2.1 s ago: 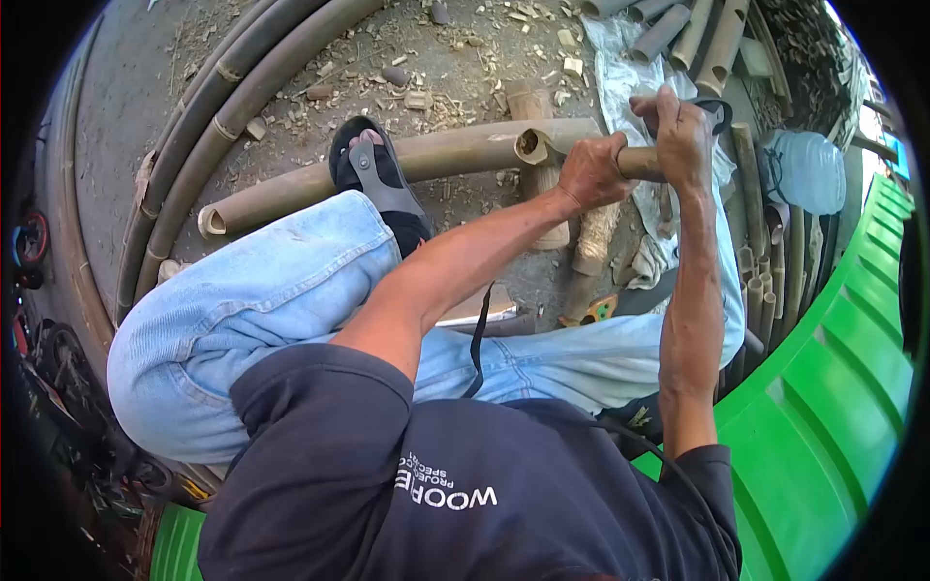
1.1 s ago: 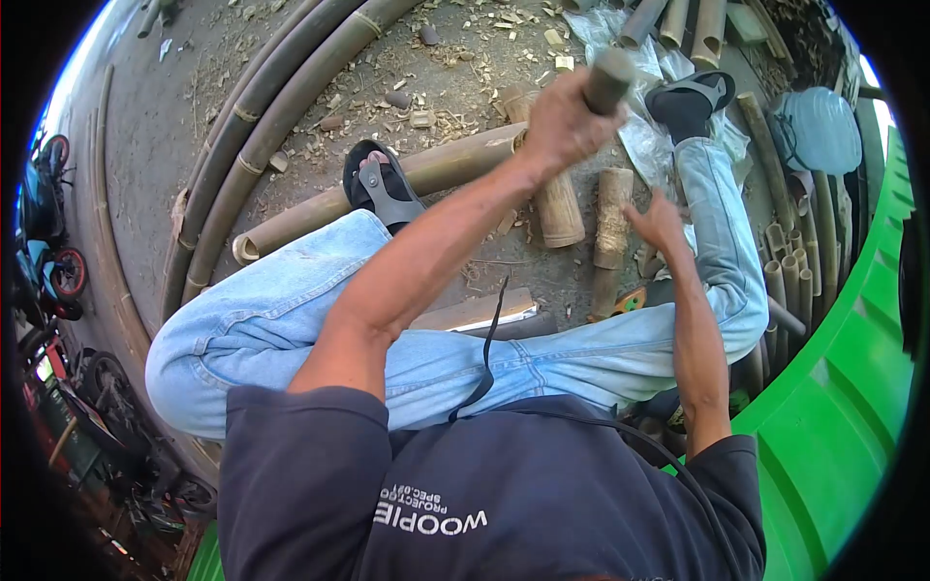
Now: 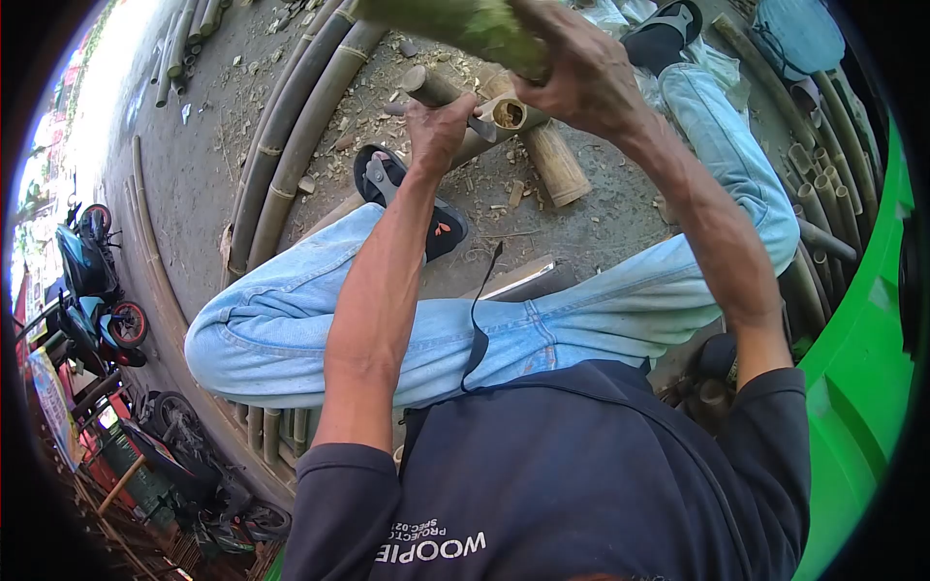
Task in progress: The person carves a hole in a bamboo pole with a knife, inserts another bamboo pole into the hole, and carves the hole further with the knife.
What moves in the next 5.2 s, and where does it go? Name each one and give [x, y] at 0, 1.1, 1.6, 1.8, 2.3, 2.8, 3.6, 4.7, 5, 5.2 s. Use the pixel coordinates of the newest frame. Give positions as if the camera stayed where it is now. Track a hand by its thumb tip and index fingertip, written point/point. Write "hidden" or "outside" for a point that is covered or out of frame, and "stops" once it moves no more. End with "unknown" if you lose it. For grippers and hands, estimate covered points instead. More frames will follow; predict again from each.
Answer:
curved knife with wooden handle: [450, 105] [458, 138] [431, 133] [474, 134] [480, 128] [461, 132] [475, 120] [565, 81] [565, 89] [574, 93]
worn wooden club mallet: [501, 36] [467, 70] [412, 73] [464, 88] [460, 84] [465, 78] [520, 72] [617, 82] [616, 84] [671, 84]
left hand: [471, 100]/[472, 103] [459, 117]/[445, 99] [453, 118]/[435, 100] [466, 120]/[448, 102] [471, 108]/[456, 94] [476, 121]/[466, 112] [511, 116]/[493, 105] [594, 80]/[567, 72] [601, 90]/[575, 81] [601, 88]/[577, 79]
right hand: [517, 86]/outside [444, 92]/[376, 70] [419, 95]/[336, 72] [457, 101]/[383, 99] [476, 102]/[394, 77] [461, 87]/[373, 93] [555, 94]/[502, 30] [628, 97]/[647, 15] [628, 113]/[654, 41] [657, 90]/[705, 40]

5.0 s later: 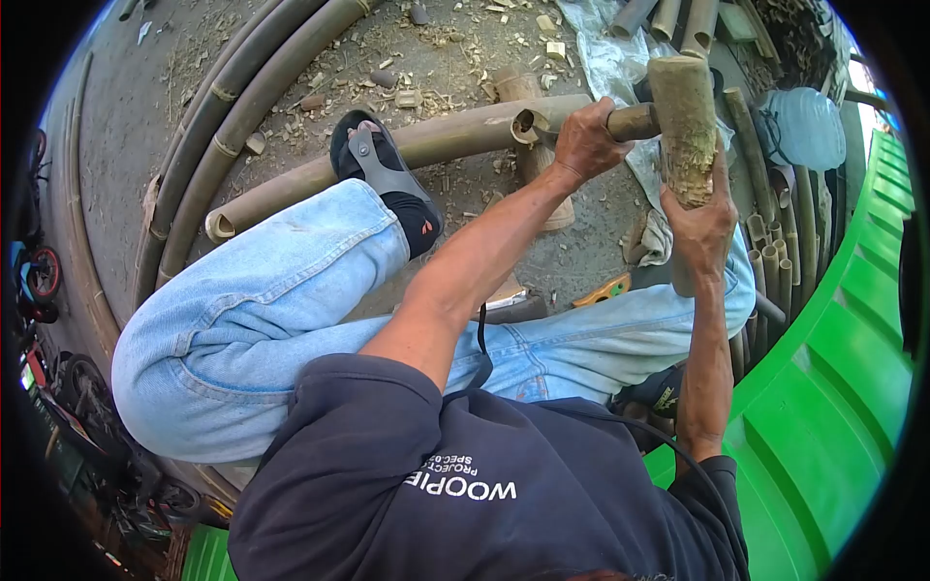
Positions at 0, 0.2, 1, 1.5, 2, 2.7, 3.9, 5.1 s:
curved knife with wooden handle: [599, 126] [607, 134] [599, 142] [580, 166] [580, 189] [678, 167] [669, 192] [600, 170]
worn wooden club mallet: [689, 171] [733, 194] [677, 195] [647, 201] [637, 195] stops
left hand: [633, 141]/[613, 124] [635, 139]/[616, 122] [623, 148]/[613, 131] [595, 172]/[594, 161] [593, 197]/[599, 189] [496, 155]/[485, 114] [488, 154]/[487, 113] [476, 158]/[459, 123]
right hand: [671, 187]/[722, 139] [705, 179]/[763, 160] [669, 196]/[718, 174] [629, 199]/[667, 172] [646, 191]/[630, 195] [655, 186]/[646, 186] [652, 192]/[658, 178] [579, 187]/[595, 165]

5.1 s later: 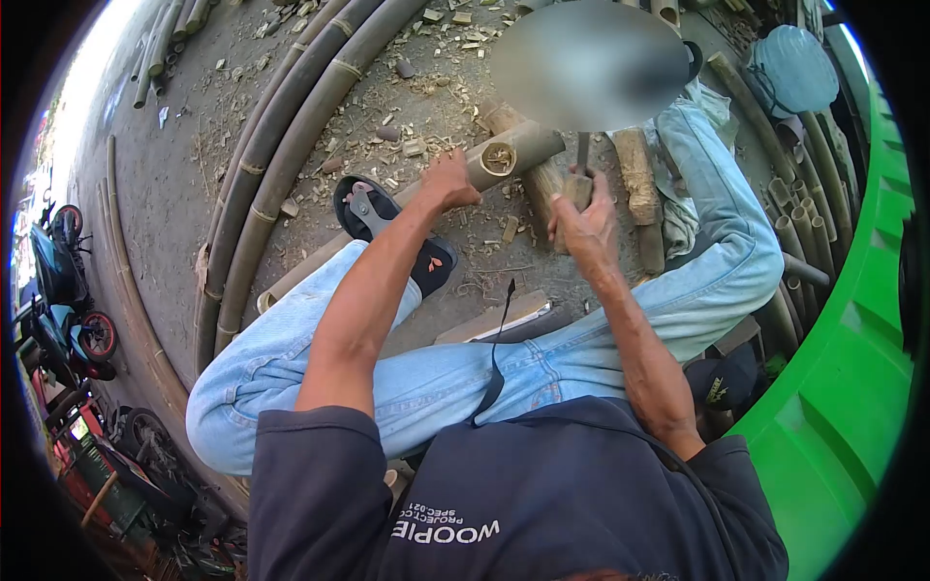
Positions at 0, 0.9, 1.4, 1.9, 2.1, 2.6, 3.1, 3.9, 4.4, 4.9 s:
curved knife with wooden handle: [580, 174] [532, 159] [551, 184] [519, 203] [497, 190] [500, 202] [584, 174] [597, 178] [602, 173] [624, 171]
bamboo pole with carved hole: [414, 200] [417, 195] [427, 195] [432, 189] [433, 188] [430, 185] [428, 185] [435, 182] [435, 182] [410, 206]
left hand: [479, 189]/[457, 160] [527, 147]/[538, 153] [483, 184]/[450, 174] [495, 182]/[470, 159] [496, 182]/[469, 160] [495, 181]/[469, 159] [509, 169]/[486, 131] [589, 109]/[596, 90] [503, 96]/[485, 89] [487, 189]/[468, 150]
right hand: [562, 196]/[576, 171] [557, 182]/[542, 154] [565, 210]/[553, 179] [519, 224]/[508, 173] [485, 192]/[484, 171] [495, 220]/[499, 174] [582, 167]/[560, 177] [610, 163]/[576, 181] [595, 179]/[592, 156] [630, 197]/[647, 166]

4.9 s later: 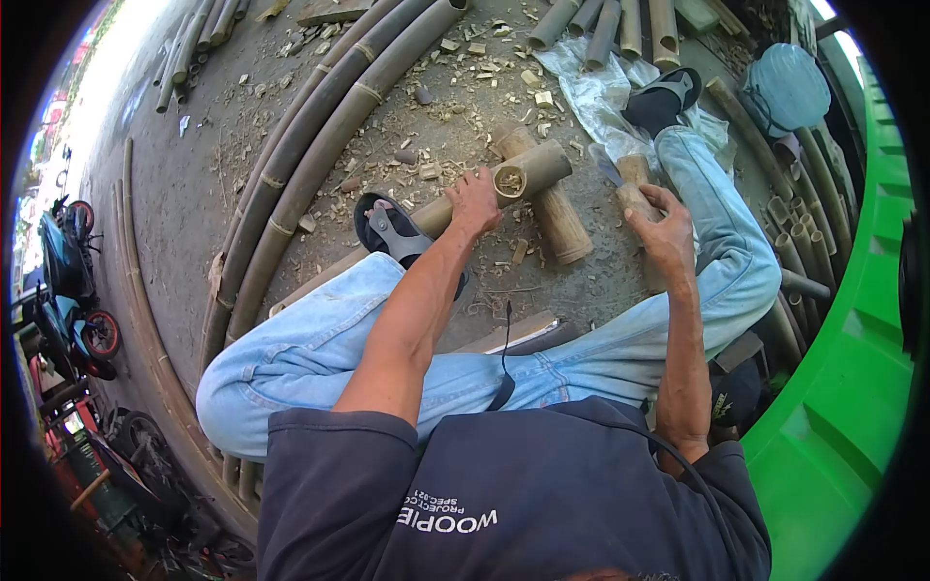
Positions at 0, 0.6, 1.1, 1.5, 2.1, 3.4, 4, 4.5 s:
curved knife with wooden handle: [625, 190] [638, 197] [612, 167] [607, 185] [621, 196] [486, 123] [486, 140] [534, 140]
left hand: [498, 212]/[481, 174] [493, 208]/[480, 171] [493, 211]/[480, 171] [493, 210]/[479, 172] [494, 208]/[479, 172] [435, 107]/[453, 114] [457, 98]/[451, 99] [560, 105]/[552, 94]
right hand: [630, 213]/[646, 185] [681, 186]/[694, 161] [651, 164]/[669, 134] [644, 181]/[655, 153] [656, 196]/[662, 169] [454, 120]/[465, 119] [453, 134]/[461, 125] [521, 121]/[534, 119]

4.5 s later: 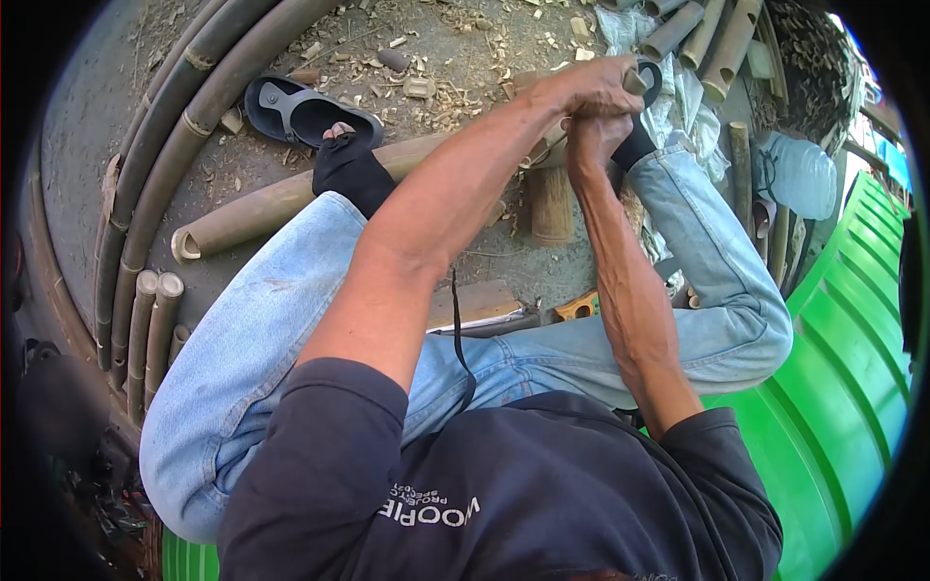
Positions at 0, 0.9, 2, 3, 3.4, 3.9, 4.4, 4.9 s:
curved knife with wooden handle: [584, 116] [549, 92] [518, 108] [510, 107] [490, 80] [593, 106] [471, 103] [661, 88]
left hand: [645, 104]/[633, 81] [575, 35]/[552, 20] [513, 36]/[480, 35] [524, 53]/[483, 45] [500, 40]/[467, 39] [639, 100]/[629, 78] [470, 67]/[433, 76] [523, 175]/[529, 162]
right hand: [578, 86]/[590, 90] [526, 58]/[532, 75] [484, 70]/[490, 75] [478, 90]/[479, 89] [471, 96]/[488, 102] [583, 77]/[582, 80] [460, 124]/[472, 124] [627, 85]/[635, 55]

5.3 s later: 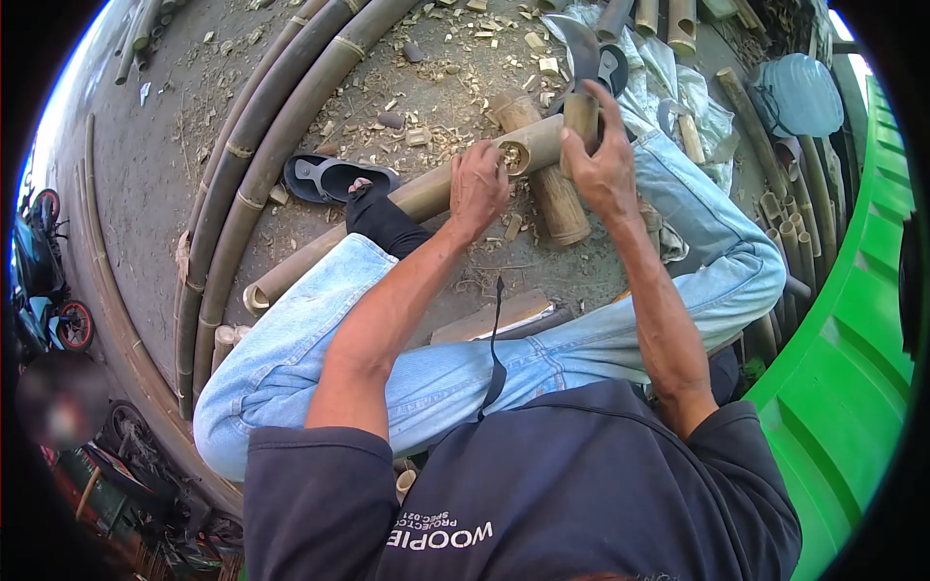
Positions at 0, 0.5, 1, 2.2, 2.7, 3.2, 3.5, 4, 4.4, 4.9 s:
curved knife with wooden handle: [583, 90] [515, 210] [552, 177] [554, 165] [518, 210] [538, 199] [510, 216] [523, 202] [475, 202] [519, 227]
left hand: [502, 164]/[501, 157] [532, 171]/[513, 195] [551, 162]/[561, 174] [555, 151]/[558, 155] [535, 196]/[524, 208] [535, 188]/[542, 200] [525, 194]/[510, 202] [529, 193]/[530, 211] [506, 181]/[484, 190] [527, 194]/[513, 206]
right hand: [567, 129]/[586, 97] [493, 245]/[497, 238] [574, 202]/[572, 177] [586, 186]/[588, 177] [517, 245]/[519, 241] [562, 229]/[561, 213] [503, 227]/[502, 227] [536, 228]/[541, 209] [465, 199]/[470, 205] [513, 226]/[510, 218]

